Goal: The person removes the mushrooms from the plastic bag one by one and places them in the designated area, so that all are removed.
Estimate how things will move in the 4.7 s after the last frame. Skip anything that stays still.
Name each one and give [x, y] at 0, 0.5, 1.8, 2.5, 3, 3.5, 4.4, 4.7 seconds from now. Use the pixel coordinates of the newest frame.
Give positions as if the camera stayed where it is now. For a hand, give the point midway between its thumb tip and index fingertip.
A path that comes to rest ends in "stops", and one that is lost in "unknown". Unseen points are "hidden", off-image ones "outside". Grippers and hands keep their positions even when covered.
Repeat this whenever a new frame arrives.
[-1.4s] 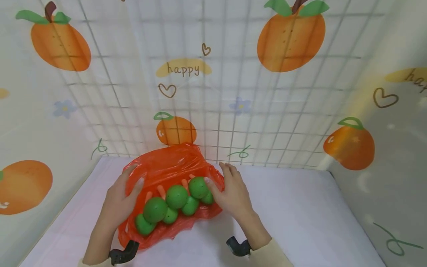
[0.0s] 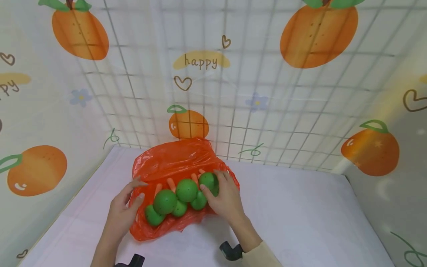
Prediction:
green-capped toy mushroom: [209, 182] [209, 183] [213, 179] [235, 173] [266, 165] [279, 170] [271, 180] [267, 182]
left hand: [162, 186] [166, 186] [162, 183] [161, 182] [161, 181] [162, 178] stops
right hand: [221, 176] [222, 177] [229, 175] [252, 170] [284, 163] [296, 169] [287, 179] [282, 182]

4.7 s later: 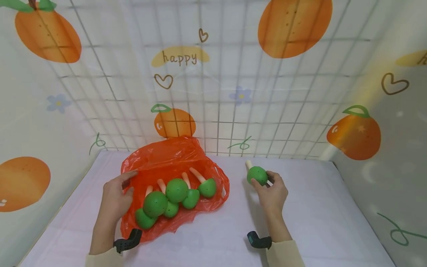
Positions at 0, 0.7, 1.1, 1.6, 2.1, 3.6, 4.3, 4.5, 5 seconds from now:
right hand: [271, 174] [267, 178] [269, 178] [272, 174] [256, 166] [190, 182] [192, 181] [192, 181] [196, 176]

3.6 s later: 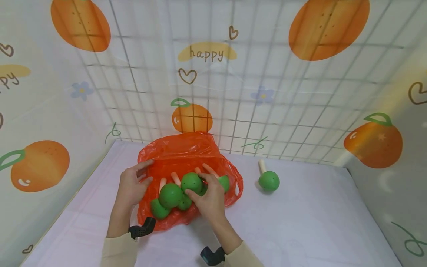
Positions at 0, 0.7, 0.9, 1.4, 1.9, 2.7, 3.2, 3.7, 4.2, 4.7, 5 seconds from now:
green-capped toy mushroom: [191, 184] [192, 183] [192, 182] [198, 179] [207, 177] [239, 166] [268, 159] [292, 161] [296, 167] [292, 172] [292, 173]
right hand: [206, 178] [208, 177] [208, 176] [214, 173] [225, 173] [257, 163] [286, 158] [308, 160] [312, 166] [308, 171] [307, 172]

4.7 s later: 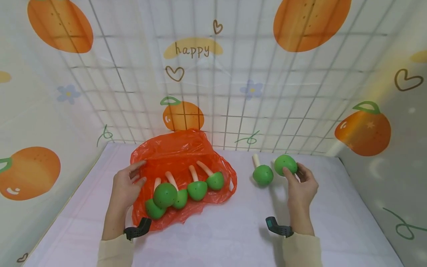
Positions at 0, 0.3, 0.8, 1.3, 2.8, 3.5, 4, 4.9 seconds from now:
green-capped toy mushroom: [285, 165] [284, 166] [285, 167] [284, 171] [286, 174] stops
right hand: [301, 163] [300, 165] [300, 166] [300, 171] [302, 173] [305, 173] [309, 166] [265, 155]

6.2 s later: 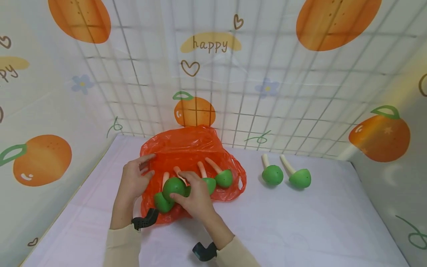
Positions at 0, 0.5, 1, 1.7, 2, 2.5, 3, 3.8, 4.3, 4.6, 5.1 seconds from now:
green-capped toy mushroom: [174, 189] [174, 190] [177, 186] [193, 174] [207, 168] [254, 156] [290, 159] [295, 167] [292, 170] [291, 172] [293, 177]
right hand: [189, 181] [189, 183] [191, 180] [209, 169] [224, 163] [271, 154] [305, 158] [310, 164] [307, 167] [307, 170] [309, 176]

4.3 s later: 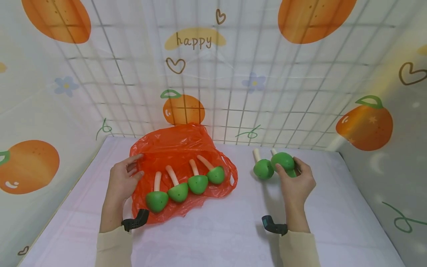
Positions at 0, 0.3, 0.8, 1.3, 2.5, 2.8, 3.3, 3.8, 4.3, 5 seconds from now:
green-capped toy mushroom: [282, 163] [281, 166] [283, 170] [285, 172] [283, 183] [282, 183] [281, 186] stops
right hand: [297, 160] [297, 163] [298, 169] [300, 173] [298, 182] [298, 181] [296, 175] [261, 167] [225, 173] [213, 179]

